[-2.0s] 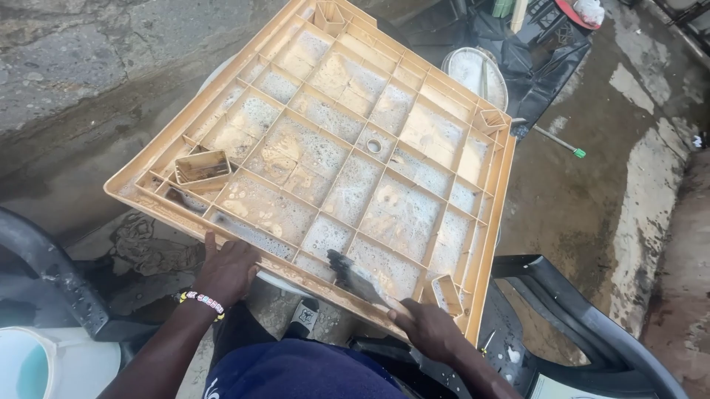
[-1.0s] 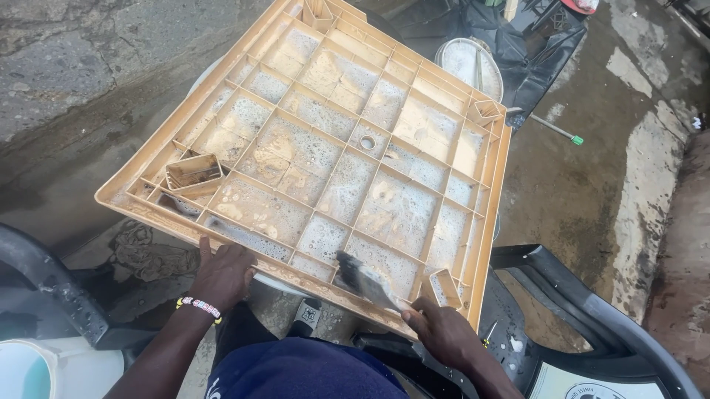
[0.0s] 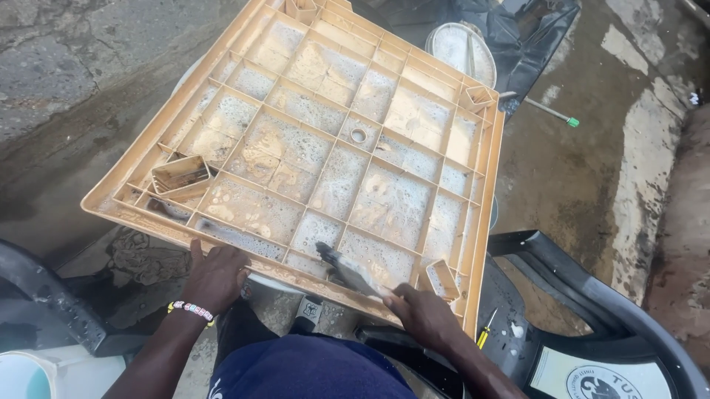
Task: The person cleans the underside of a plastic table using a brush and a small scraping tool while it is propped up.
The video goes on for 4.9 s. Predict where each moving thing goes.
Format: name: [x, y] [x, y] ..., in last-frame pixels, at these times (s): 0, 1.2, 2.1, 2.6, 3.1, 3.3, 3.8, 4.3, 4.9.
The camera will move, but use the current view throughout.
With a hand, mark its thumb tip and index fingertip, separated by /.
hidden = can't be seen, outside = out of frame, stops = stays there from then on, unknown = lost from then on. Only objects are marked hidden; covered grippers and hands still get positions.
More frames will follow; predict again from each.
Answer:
wide paintbrush with wooden handle: [355, 274] [353, 277] [348, 279] [354, 275] [357, 277] [381, 285] [391, 287] [370, 285] [376, 294]
right hand: [386, 297]/[391, 304] [386, 300]/[392, 304] [377, 297]/[389, 306] [386, 297]/[390, 300] [388, 298]/[390, 299] [416, 310]/[419, 308] [436, 320]/[439, 314] [378, 298]/[381, 286] [381, 304]/[377, 295]

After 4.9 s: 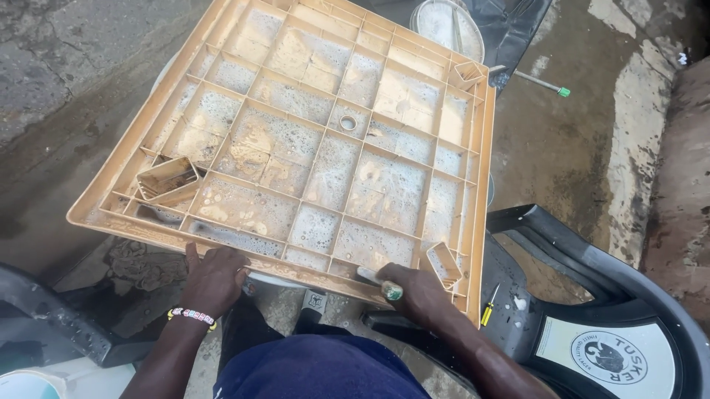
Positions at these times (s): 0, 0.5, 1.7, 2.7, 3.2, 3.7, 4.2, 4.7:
wide paintbrush with wooden handle: [377, 282] [366, 294] [441, 296] [445, 297] [439, 313] [451, 303] [458, 301] [457, 293]
right hand: [382, 291]/[378, 282] [366, 306]/[354, 294] [441, 303]/[438, 298] [452, 302]/[446, 297] [435, 328]/[432, 309] [455, 304]/[451, 299] [463, 307]/[455, 300] [444, 293]/[458, 295]

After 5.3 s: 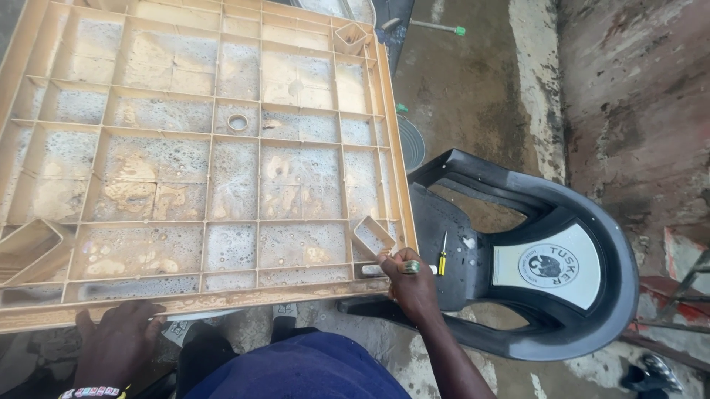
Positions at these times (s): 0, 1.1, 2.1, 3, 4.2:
wide paintbrush with wooden handle: [388, 268] [391, 271] [403, 278] [371, 280] [351, 253]
right hand: [381, 256]/[396, 271] [380, 262]/[394, 274] [398, 274]/[403, 280] [369, 291]/[377, 275] [356, 277]/[348, 262]

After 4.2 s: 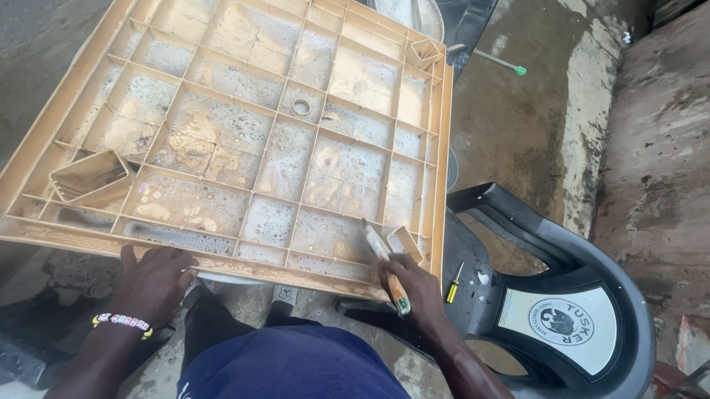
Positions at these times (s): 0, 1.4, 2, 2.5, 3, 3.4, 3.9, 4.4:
wide paintbrush with wooden handle: [383, 257] [378, 244] [413, 251] [432, 245] [440, 250] [422, 247] [435, 251] [442, 238]
right hand: [383, 281]/[377, 264] [378, 262]/[372, 252] [414, 263]/[412, 253] [425, 231]/[427, 238] [426, 236]/[429, 256] [409, 235]/[416, 235] [420, 236]/[437, 245] [464, 246]/[461, 236]

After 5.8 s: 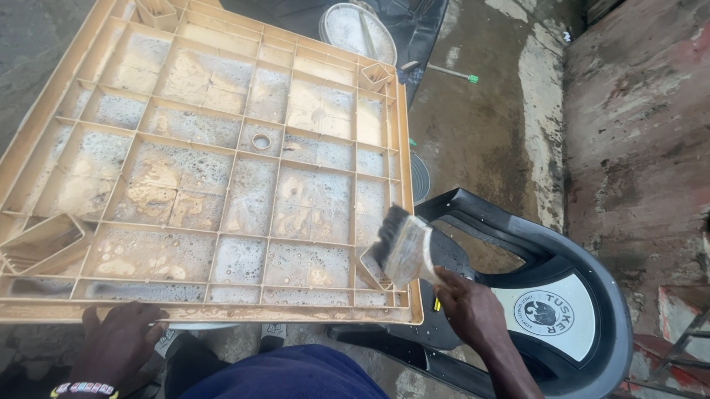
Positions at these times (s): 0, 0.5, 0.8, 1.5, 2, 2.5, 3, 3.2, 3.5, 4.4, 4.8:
wide paintbrush with wooden handle: [408, 250] [385, 253] [378, 264] [380, 256] [395, 261] [388, 266] [373, 248] [421, 234] [424, 285] [420, 224] [429, 287]
right hand: [437, 286]/[437, 268] [405, 293]/[403, 273] [405, 305]/[405, 278] [420, 267]/[410, 254] [397, 312]/[406, 293] [419, 310]/[424, 297] [381, 260]/[379, 251] [430, 241]/[435, 222] [430, 289]/[432, 285] [422, 219]/[421, 223] [433, 285]/[433, 280]

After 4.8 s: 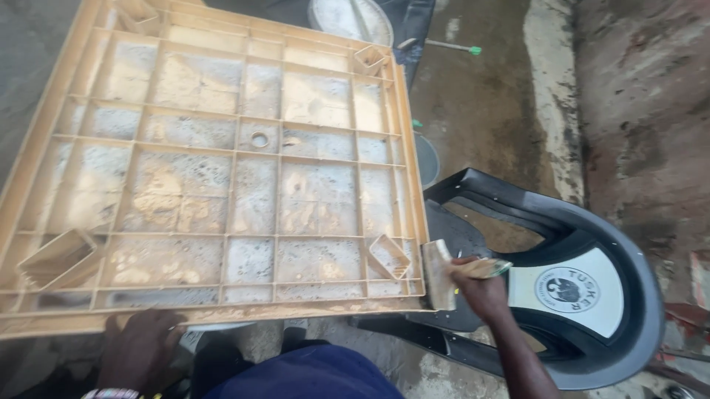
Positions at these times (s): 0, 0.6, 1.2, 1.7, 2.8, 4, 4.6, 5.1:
wide paintbrush with wooden handle: [446, 273] [314, 314] [275, 313] [8, 307] [48, 294] [121, 320] [58, 326] [25, 317]
left hand: [183, 329]/[186, 324] [136, 349]/[142, 321] [75, 359]/[71, 327] [9, 362]/[27, 336] outside/[14, 338] outside/[22, 339] outside/[22, 341] [9, 351]/[24, 337]
right hand: [451, 270]/[450, 265] [319, 332]/[317, 322] [284, 319]/[289, 315] [19, 317]/[23, 299] [53, 298]/[62, 291] [127, 332]/[120, 323] [44, 333]/[77, 327] [22, 326]/[46, 325]

